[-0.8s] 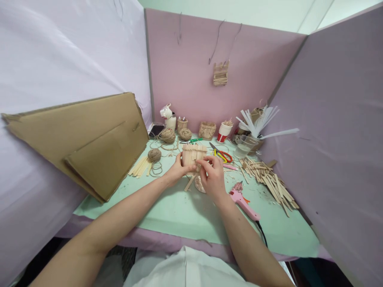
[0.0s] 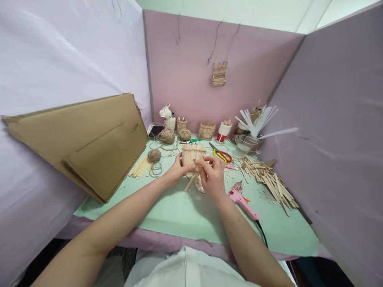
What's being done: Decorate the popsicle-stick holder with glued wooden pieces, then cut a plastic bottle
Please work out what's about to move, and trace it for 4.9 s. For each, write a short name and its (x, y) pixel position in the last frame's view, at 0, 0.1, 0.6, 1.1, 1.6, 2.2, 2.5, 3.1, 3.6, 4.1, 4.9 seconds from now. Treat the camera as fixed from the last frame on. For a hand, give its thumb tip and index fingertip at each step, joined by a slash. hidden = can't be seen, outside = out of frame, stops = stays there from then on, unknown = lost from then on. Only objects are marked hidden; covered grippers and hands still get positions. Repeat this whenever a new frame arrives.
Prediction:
left hand: (196, 166)/(188, 153) (196, 166)/(188, 153) (196, 165)/(190, 153) (191, 159)/(191, 152) (191, 160)/(191, 153) (192, 161)/(196, 156) (192, 161)/(197, 157) (192, 161)/(197, 157) (193, 163)/(189, 153) (193, 161)/(194, 155) (189, 159)/(195, 158)
right hand: (203, 167)/(195, 164) (203, 167)/(195, 164) (207, 167)/(199, 164) (204, 164)/(206, 163) (203, 166)/(202, 165) (204, 167)/(200, 166) (204, 168)/(198, 167) (206, 168)/(203, 165) (202, 168)/(203, 166) (205, 169)/(199, 168) (203, 172)/(193, 164)

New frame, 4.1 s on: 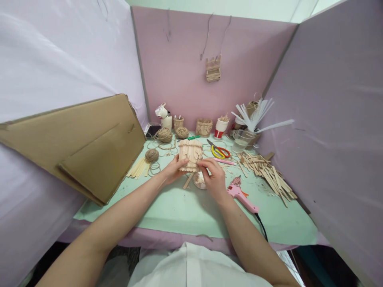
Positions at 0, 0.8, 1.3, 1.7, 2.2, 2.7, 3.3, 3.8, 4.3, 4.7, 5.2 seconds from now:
left hand: (190, 159)/(191, 153) (186, 156)/(193, 156) (189, 159)/(192, 153) (192, 160)/(194, 153) (194, 163)/(185, 150) (195, 164)/(183, 148) (196, 164)/(184, 149) (196, 163)/(188, 152) (195, 162)/(189, 152) (192, 157)/(189, 150) (191, 161)/(178, 146)
right hand: (202, 165)/(196, 165) (200, 169)/(189, 161) (199, 169)/(189, 162) (202, 164)/(199, 162) (198, 165)/(198, 169) (201, 164)/(200, 168) (199, 165)/(200, 167) (199, 164)/(199, 167) (197, 164)/(196, 166) (201, 163)/(200, 160) (195, 165)/(193, 165)

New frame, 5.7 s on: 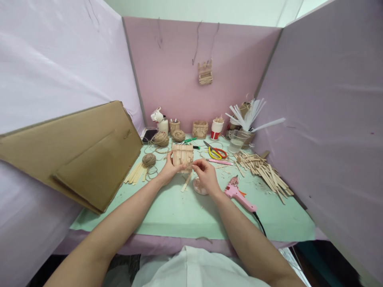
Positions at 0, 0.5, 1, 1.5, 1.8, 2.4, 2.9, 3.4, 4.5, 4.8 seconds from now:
pink hot glue gun: (238, 195) (238, 195) (238, 195) (238, 195) (238, 195) (238, 194) (234, 188) (210, 181) (206, 181) (206, 181)
right hand: (193, 165)/(192, 165) (191, 159)/(191, 159) (190, 158)/(191, 159) (189, 158)/(190, 159) (193, 154)/(191, 159) (237, 197)/(242, 194) (232, 190)/(237, 192) (208, 184)/(204, 192) (206, 186)/(202, 193) (206, 186)/(203, 194)

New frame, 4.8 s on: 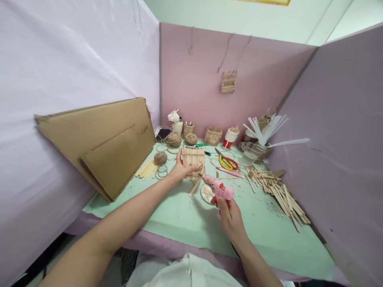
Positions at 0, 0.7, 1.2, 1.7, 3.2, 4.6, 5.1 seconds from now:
pink hot glue gun: (220, 190) (220, 190) (223, 190) (224, 190) (248, 207) stops
right hand: (218, 196)/(212, 202) (219, 196)/(212, 201) (221, 195)/(214, 202) (222, 195)/(216, 202) (204, 162)/(199, 167) (205, 170)/(197, 168) (204, 173)/(198, 171)

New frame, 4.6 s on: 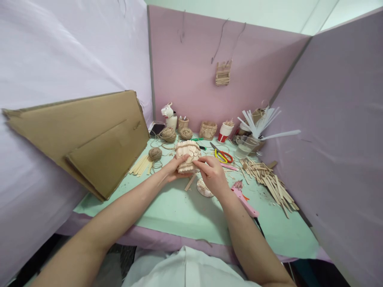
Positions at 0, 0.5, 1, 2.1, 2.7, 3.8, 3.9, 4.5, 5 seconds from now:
popsicle-stick holder with twine trim: (188, 156) (187, 155) (187, 155) (186, 154) (190, 151) (185, 147) (185, 148) stops
pink hot glue gun: (241, 199) (241, 199) (241, 199) (241, 199) (241, 199) (239, 197) (239, 196) (227, 181) (214, 181)
left hand: (190, 154)/(192, 153) (191, 154)/(192, 152) (193, 155)/(191, 150) (191, 155)/(182, 145) (196, 163)/(186, 146) (190, 155)/(182, 143) (190, 155)/(181, 143) (195, 160)/(172, 142) (197, 163)/(170, 139)
right hand: (200, 164)/(192, 163) (199, 167)/(193, 165) (197, 168)/(191, 166) (197, 170)/(192, 166) (198, 169)/(195, 164) (241, 208)/(247, 202) (239, 203)/(244, 198) (229, 189)/(220, 186) (217, 190)/(209, 185)

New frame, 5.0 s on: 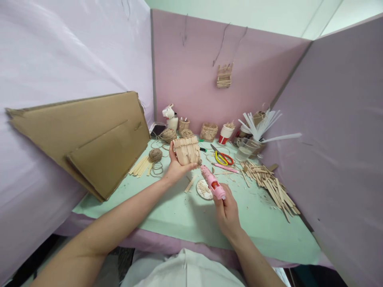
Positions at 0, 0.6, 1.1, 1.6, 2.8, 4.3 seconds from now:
pink hot glue gun: (214, 183) (214, 183) (214, 183) (214, 183) (231, 190) (247, 202)
left hand: (197, 165)/(171, 140) (198, 166)/(173, 141) (198, 166)/(172, 140) (198, 166)/(173, 140) (197, 165)/(172, 141) (199, 166)/(188, 148)
right hand: (217, 193)/(209, 187) (217, 192)/(210, 188) (217, 192)/(210, 190) (218, 192)/(211, 190) (228, 198)/(219, 194) (204, 178)/(204, 165)

